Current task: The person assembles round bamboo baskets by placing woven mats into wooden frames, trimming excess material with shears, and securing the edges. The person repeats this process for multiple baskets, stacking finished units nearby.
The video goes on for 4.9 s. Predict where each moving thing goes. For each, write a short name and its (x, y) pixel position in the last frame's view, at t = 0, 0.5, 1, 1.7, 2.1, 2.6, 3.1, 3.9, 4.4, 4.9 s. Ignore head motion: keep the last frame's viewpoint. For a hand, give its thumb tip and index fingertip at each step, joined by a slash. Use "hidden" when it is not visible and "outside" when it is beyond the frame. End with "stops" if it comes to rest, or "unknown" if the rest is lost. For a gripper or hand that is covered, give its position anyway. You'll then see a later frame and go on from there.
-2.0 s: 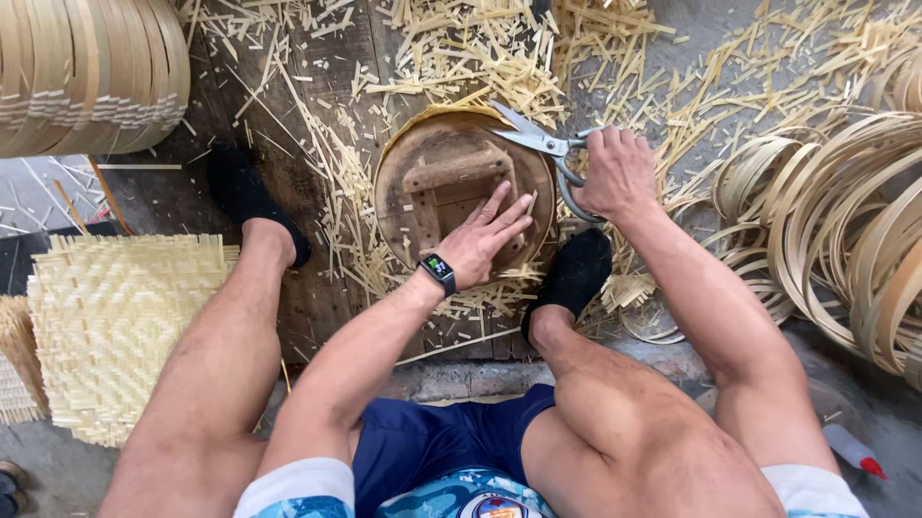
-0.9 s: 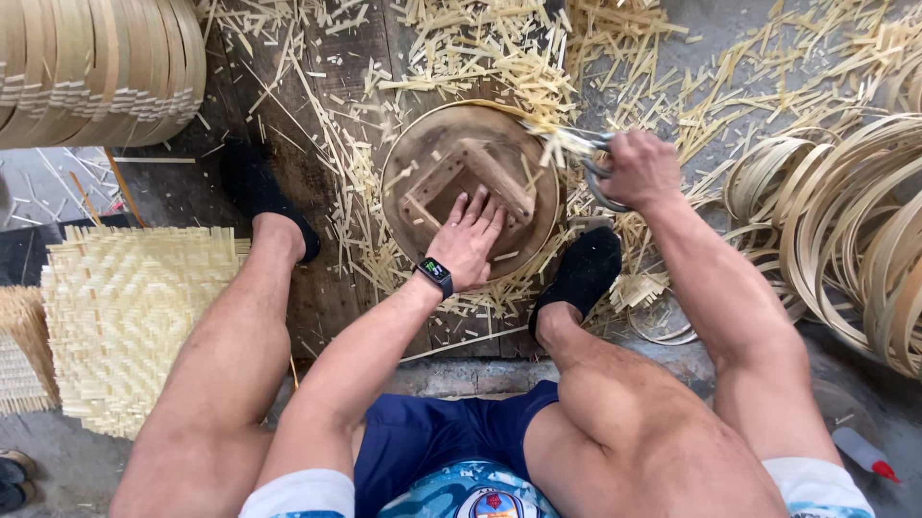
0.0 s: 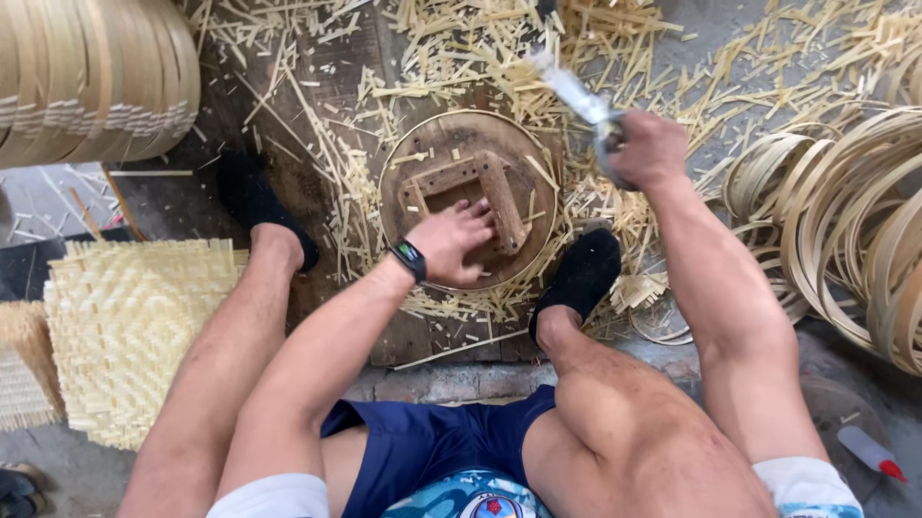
large metal shears: (594, 112) (677, 119) stops
round wooden mold: (467, 200) (479, 199) (479, 199) (464, 192) (476, 163) (476, 163) (505, 186) (525, 201) (463, 167) (463, 167)
round woven bamboo basket: (467, 200) (479, 200) (476, 198) (467, 191) (479, 162) (479, 161) (493, 143) (412, 148) (490, 180) (485, 175)
left hand: (472, 262)/(485, 226) (516, 122)/(506, 120) (448, 96)/(444, 113) (391, 217)/(392, 225) (443, 244)/(435, 248) (431, 231)/(426, 233) (462, 245)/(430, 187) (269, 119)/(301, 119) (426, 98)/(424, 91) (497, 162)/(480, 123)
right hand: (610, 146)/(624, 140) (556, 194)/(565, 197) (597, 169)/(588, 174) (554, 197)/(558, 190) (562, 206)/(566, 203) (561, 197)/(574, 183) (531, 166)/(491, 152) (580, 201)/(536, 204) (614, 108)/(589, 142) (605, 120)/(588, 158)

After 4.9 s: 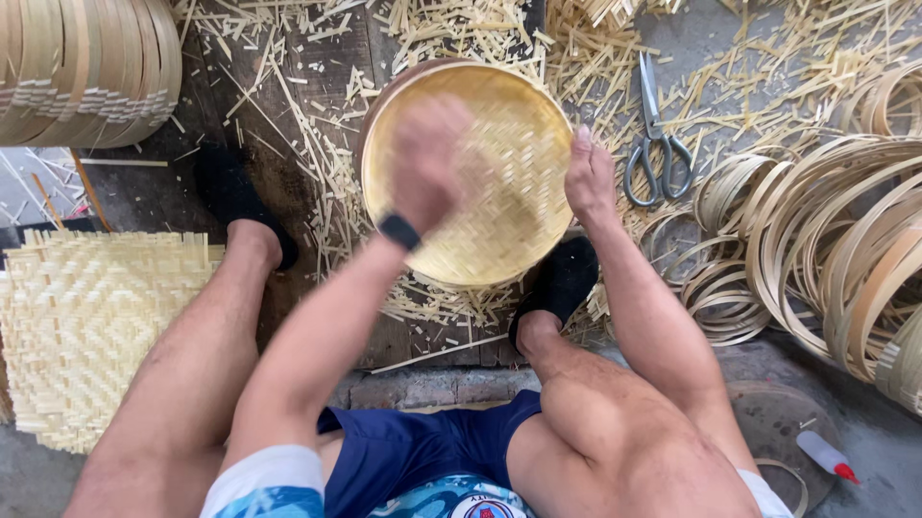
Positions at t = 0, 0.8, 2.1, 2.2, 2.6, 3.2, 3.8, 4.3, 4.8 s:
square woven bamboo mat: (101, 334) (101, 334) (101, 334) (101, 334) (121, 363) (242, 211) (449, 157) (523, 172) (472, 167)
right hand: (586, 126)/(568, 163) (558, 239)/(558, 246) (557, 233)/(561, 237) (557, 232)/(563, 237) (555, 230)/(560, 234) (566, 220)/(571, 172) (523, 169)/(573, 140) (468, 227)/(469, 184) (487, 230)/(495, 177)

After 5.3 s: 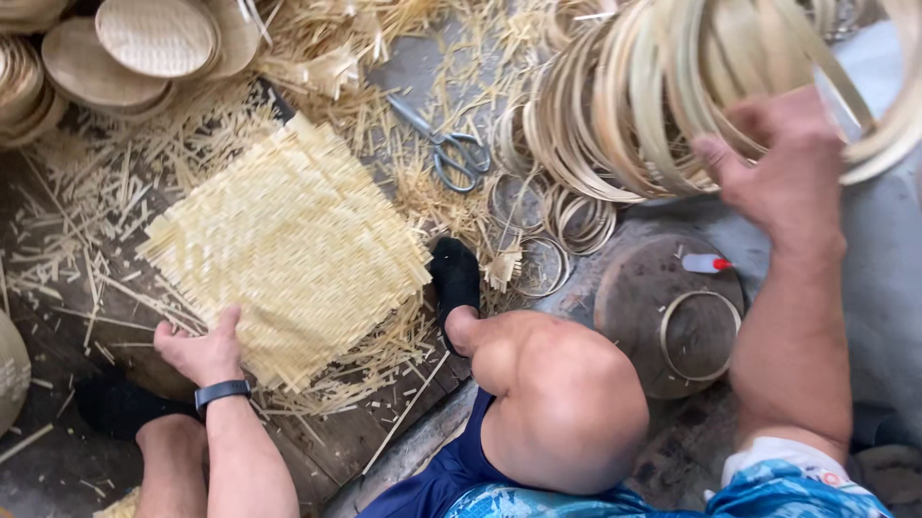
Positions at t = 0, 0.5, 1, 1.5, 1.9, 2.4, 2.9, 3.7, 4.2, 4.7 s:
thin bamboo hoop: (807, 65) (872, 70) (746, 140) (565, 242) (349, 364) (223, 235) (229, 236) (255, 268) (264, 264) (288, 252)
left hand: (233, 310)/(164, 324) (184, 308)/(119, 330) (166, 287)/(107, 283) (152, 289)/(117, 279) (211, 342)/(223, 301) (43, 325)/(115, 334) (87, 318)/(135, 310) (192, 325)/(178, 322) (203, 321)/(196, 322) (235, 319)/(221, 336)
right hand: (710, 138)/(737, 113) (837, 126)/(828, 123) (921, 85)/(902, 84) (802, 141)/(784, 142) (459, 185)/(451, 186) (361, 76)/(326, 55) (357, 107)/(331, 98) (336, 201)/(332, 191) (341, 200)/(337, 195) (369, 190)/(361, 185)

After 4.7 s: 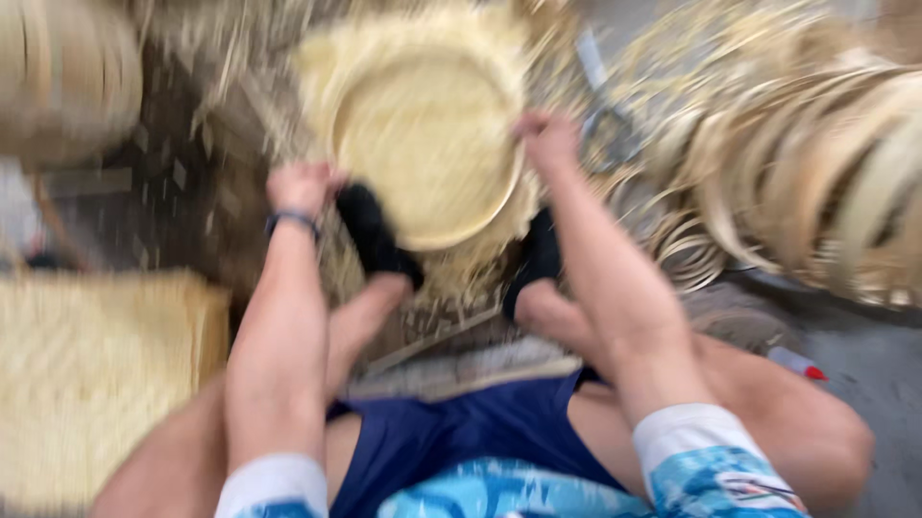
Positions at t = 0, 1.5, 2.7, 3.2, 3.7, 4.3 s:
square woven bamboo mat: (425, 137) (455, 97) (448, 121) (444, 133) (447, 138) (424, 95)
thin bamboo hoop: (426, 147) (465, 97) (449, 120) (444, 135) (446, 143) (424, 95)
left hand: (342, 181)/(325, 189) (444, 4)/(439, 2) (399, 24)/(381, 37) (351, 64)/(348, 70) (312, 145)/(309, 149) (266, 124)/(309, 110)
right hand: (525, 128)/(520, 118) (460, 23)/outside (499, 32)/(499, 76) (522, 54)/(533, 63) (595, 140)/(611, 135) (574, 78)/(538, 98)

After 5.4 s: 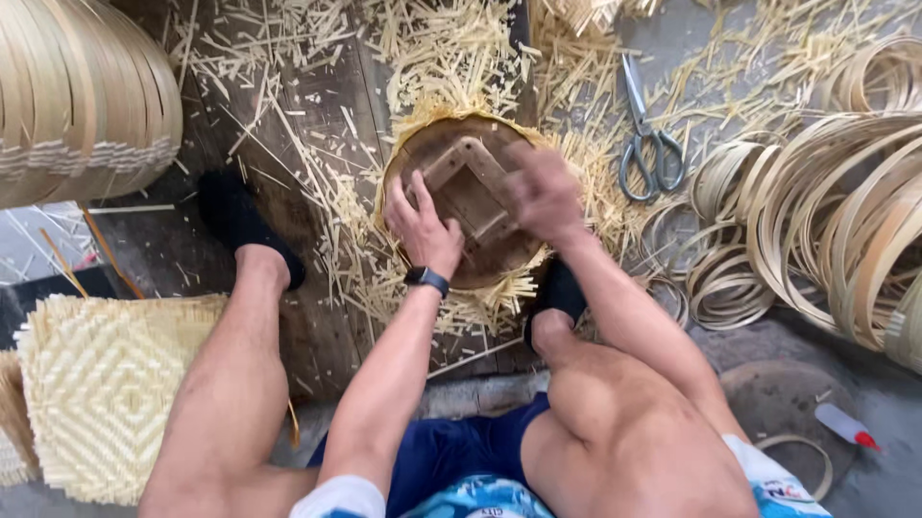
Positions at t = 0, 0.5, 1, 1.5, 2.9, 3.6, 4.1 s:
large metal shears: (643, 129) (627, 155) (545, 191) (560, 189) (563, 170) (549, 156) (563, 162)
left hand: (449, 220)/(408, 176) (513, 218)/(467, 158) (507, 221)/(469, 161) (499, 235)/(488, 169) (504, 237)/(460, 190) (490, 258)/(480, 200) (461, 280)/(483, 223)
right hand: (516, 179)/(513, 156) (616, 189)/(623, 187) (529, 217)/(540, 228) (576, 213)/(594, 203) (577, 186)/(594, 170) (561, 171)/(581, 167) (571, 179)/(588, 160)

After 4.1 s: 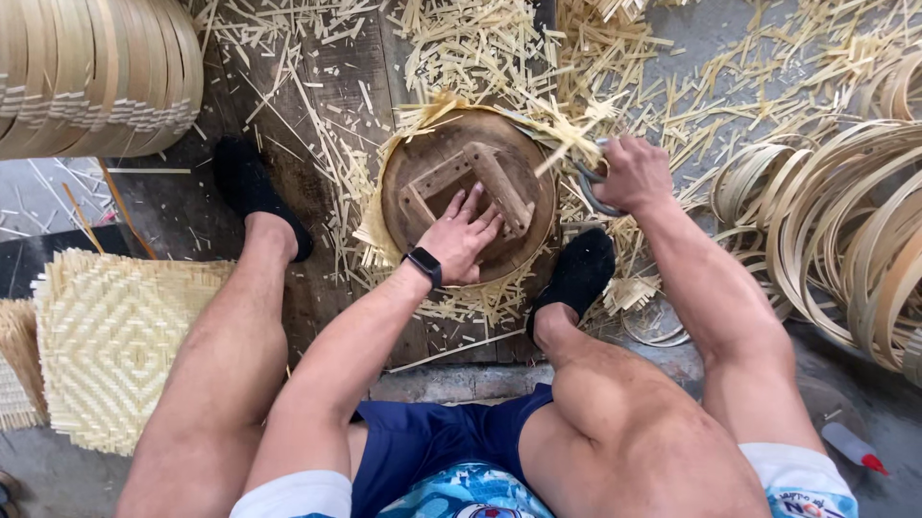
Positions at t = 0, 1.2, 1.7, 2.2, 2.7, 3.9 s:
large metal shears: (582, 154) (566, 150) (575, 159) (568, 155) (569, 157) (564, 140)
left hand: (471, 269)/(497, 213) (508, 248)/(494, 176) (492, 261)/(509, 191) (506, 204)/(448, 177) (502, 240)/(478, 180) (456, 272)/(495, 219)
right hand: (590, 171)/(609, 152) (584, 178)/(612, 156) (588, 170)/(608, 167) (593, 174)/(618, 156) (576, 170)/(608, 155) (593, 144)/(600, 144)

